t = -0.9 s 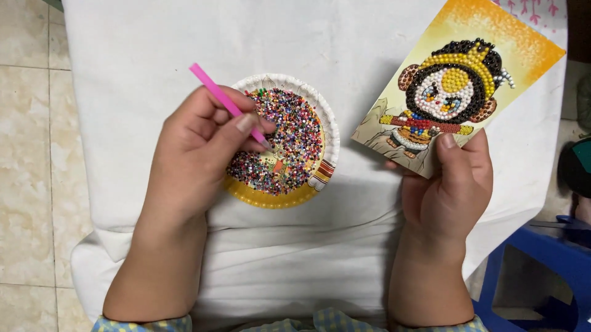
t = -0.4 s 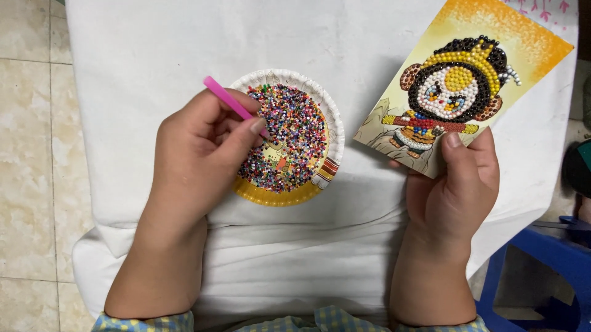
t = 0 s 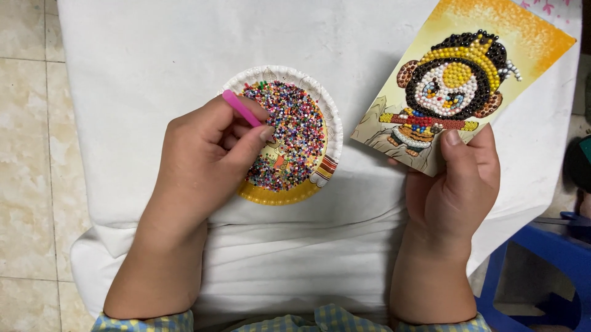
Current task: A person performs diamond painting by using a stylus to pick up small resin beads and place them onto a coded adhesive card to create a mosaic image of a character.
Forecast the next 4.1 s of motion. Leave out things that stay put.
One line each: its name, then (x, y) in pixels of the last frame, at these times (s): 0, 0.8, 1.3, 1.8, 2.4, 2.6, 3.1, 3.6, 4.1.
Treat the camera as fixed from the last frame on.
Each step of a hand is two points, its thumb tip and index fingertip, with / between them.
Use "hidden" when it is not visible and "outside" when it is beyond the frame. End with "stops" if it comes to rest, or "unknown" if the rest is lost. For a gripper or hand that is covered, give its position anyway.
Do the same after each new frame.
pink stylus pen: (248, 116) (247, 115) (234, 107) (260, 125) (257, 124) (245, 115) (257, 125) (258, 123) (225, 122)
monkey diamond painting card: (455, 82) (445, 83) (419, 96) (379, 111) (382, 113) (381, 113) (378, 114) (378, 114) (368, 119)
left hand: (264, 130)/(265, 123) (266, 129)/(266, 121) (261, 123)/(259, 109) (275, 129)/(272, 132) (270, 132)/(272, 130) (266, 129)/(265, 119) (273, 132)/(274, 131) (272, 133)/(274, 130) (265, 134)/(259, 121)
right hand: (447, 133)/(449, 107) (444, 135)/(449, 101) (424, 144)/(425, 113) (397, 149)/(393, 118) (397, 152)/(392, 119) (399, 151)/(392, 119) (395, 153)/(390, 122) (395, 152)/(391, 119) (385, 155)/(379, 133)

